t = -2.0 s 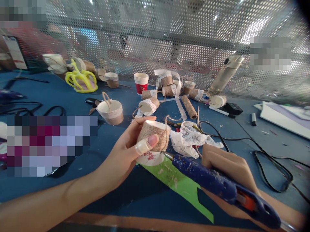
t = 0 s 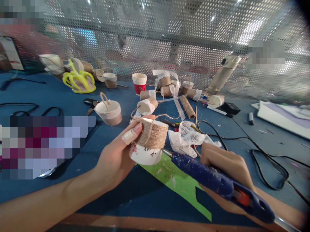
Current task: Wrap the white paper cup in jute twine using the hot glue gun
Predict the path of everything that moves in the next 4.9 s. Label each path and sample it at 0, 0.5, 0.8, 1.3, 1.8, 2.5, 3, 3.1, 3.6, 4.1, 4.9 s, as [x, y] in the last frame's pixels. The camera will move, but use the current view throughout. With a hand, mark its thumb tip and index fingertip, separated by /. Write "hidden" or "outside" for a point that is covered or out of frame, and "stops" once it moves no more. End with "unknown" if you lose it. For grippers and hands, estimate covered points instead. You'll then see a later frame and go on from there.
twine-wrapped white paper cup: [149, 141] [149, 141] [151, 142] [150, 142] [149, 142] [154, 142] [160, 156] [162, 163] [161, 161] [155, 148] [160, 153]
blue hot glue gun: [219, 182] [219, 181] [220, 187] [218, 185] [218, 182] [213, 190] [230, 158] [228, 159] [222, 162] [218, 160] [215, 151]
left hand: [143, 124]/[151, 119] [141, 122]/[150, 117] [145, 124]/[153, 121] [145, 124]/[153, 121] [143, 122]/[152, 121] [160, 138]/[156, 126] [168, 147]/[166, 133] [174, 157]/[171, 141] [173, 153]/[169, 141] [162, 135]/[159, 127] [161, 136]/[162, 130]
right hand: [199, 170]/[217, 178] [199, 171]/[217, 177] [200, 180]/[215, 179] [198, 179]/[215, 179] [199, 174]/[215, 177] [198, 179]/[210, 181] [199, 154]/[210, 159] unknown

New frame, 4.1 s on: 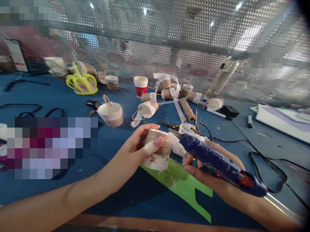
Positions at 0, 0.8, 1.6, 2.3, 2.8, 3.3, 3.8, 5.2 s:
twine-wrapped white paper cup: [156, 150] [161, 154] [165, 156] [167, 156] [168, 156] [166, 155] [167, 155] [166, 205]
blue hot glue gun: [217, 162] [214, 153] [211, 153] [211, 151] [211, 151] [208, 153] [208, 152] [229, 103]
left hand: [163, 137]/[160, 129] [162, 138]/[163, 132] [165, 139]/[167, 134] [164, 139]/[169, 132] [163, 141]/[169, 133] [167, 145]/[169, 134] [167, 149]/[171, 134] [173, 204]/[190, 174]
right hand: [186, 172]/[194, 167] [183, 165]/[192, 165] [183, 164]/[195, 166] [183, 161]/[198, 164] [185, 161]/[197, 163] [182, 161]/[190, 162] [183, 163]/[193, 164] [197, 116]/[207, 121]

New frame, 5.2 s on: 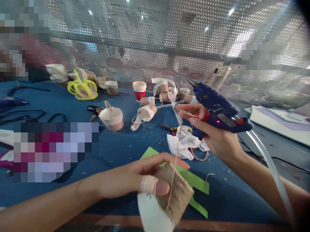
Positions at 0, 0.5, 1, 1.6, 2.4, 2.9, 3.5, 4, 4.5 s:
twine-wrapped white paper cup: [165, 198] [155, 217] [157, 166] [153, 145] [153, 147] [154, 147] stops
blue hot glue gun: [217, 109] [208, 77] [205, 119] [218, 164] [217, 171] [216, 174] [214, 176] [214, 172] [217, 177]
roll of jute twine: hidden [184, 114] [165, 111] stops
right hand: [192, 120]/[200, 125] [189, 96]/[196, 92] [190, 127]/[194, 127] [196, 164]/[205, 170] [194, 173]/[210, 173] [195, 172]/[210, 173] [196, 171]/[208, 172] [197, 165]/[209, 170] [197, 166]/[213, 174]

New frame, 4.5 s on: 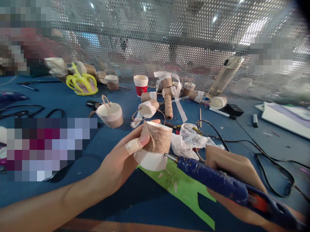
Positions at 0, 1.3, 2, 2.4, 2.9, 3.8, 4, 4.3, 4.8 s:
twine-wrapped white paper cup: [154, 146] [153, 147] [154, 148] [154, 145] [154, 143] [166, 175] [170, 204] [170, 207] [161, 156]
blue hot glue gun: [230, 187] [232, 188] [234, 193] [229, 192] [226, 194] [236, 160] [231, 169] [225, 168] [240, 159]
left hand: [148, 132]/[158, 128] [144, 130]/[159, 127] [147, 131]/[162, 129] [155, 136]/[157, 122] [160, 145]/[155, 123] [170, 159]/[176, 141] [182, 187]/[193, 172] [182, 189]/[192, 178] [166, 141]/[166, 135]
right hand: [204, 172]/[224, 182] [204, 169]/[226, 183] [206, 173]/[227, 186] [204, 173]/[224, 184] [205, 179]/[219, 186] [199, 156]/[203, 151] [194, 167]/[191, 148] [193, 174]/[201, 175] [198, 172]/[206, 165]

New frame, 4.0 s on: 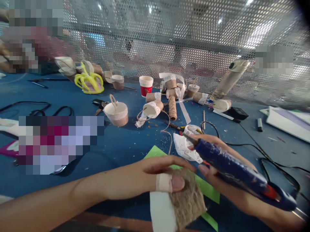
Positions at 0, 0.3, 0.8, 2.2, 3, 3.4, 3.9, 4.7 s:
twine-wrapped white paper cup: [177, 201] [177, 204] [167, 155] [175, 159] [179, 164] [176, 164] [173, 158] [174, 163]
blue hot glue gun: [237, 171] [231, 169] [247, 161] [231, 149] [225, 151] [222, 150] [225, 152] [220, 160]
left hand: [190, 185]/[198, 172] [190, 187]/[198, 178] [172, 141]/[171, 135] [168, 149]/[171, 132] [172, 159]/[178, 136] [169, 147]/[178, 139] [170, 143]/[173, 134] [177, 153]/[177, 141]
right hand: [200, 167]/[197, 148] [198, 174]/[207, 175] [203, 172]/[211, 166] [200, 162]/[216, 165] [195, 163]/[208, 167] [193, 160]/[207, 165] [194, 163]/[208, 166] [191, 171]/[200, 168]

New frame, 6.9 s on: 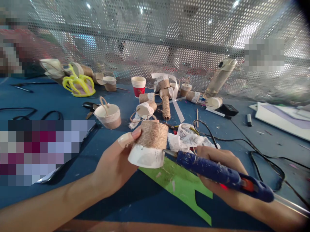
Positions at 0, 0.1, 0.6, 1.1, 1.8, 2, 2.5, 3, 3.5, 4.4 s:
blue hot glue gun: [220, 174] [220, 175] [220, 176] [220, 178] [219, 182] [220, 184] [218, 183] [219, 179] [221, 186] [221, 187]
left hand: [144, 128]/[158, 126] [144, 128]/[157, 126] [142, 130]/[154, 125] [144, 131]/[152, 123] [147, 136]/[152, 120] [150, 138]/[153, 120] [147, 133]/[155, 119] [141, 127]/[152, 114] [148, 130]/[160, 124] [143, 129]/[153, 126]

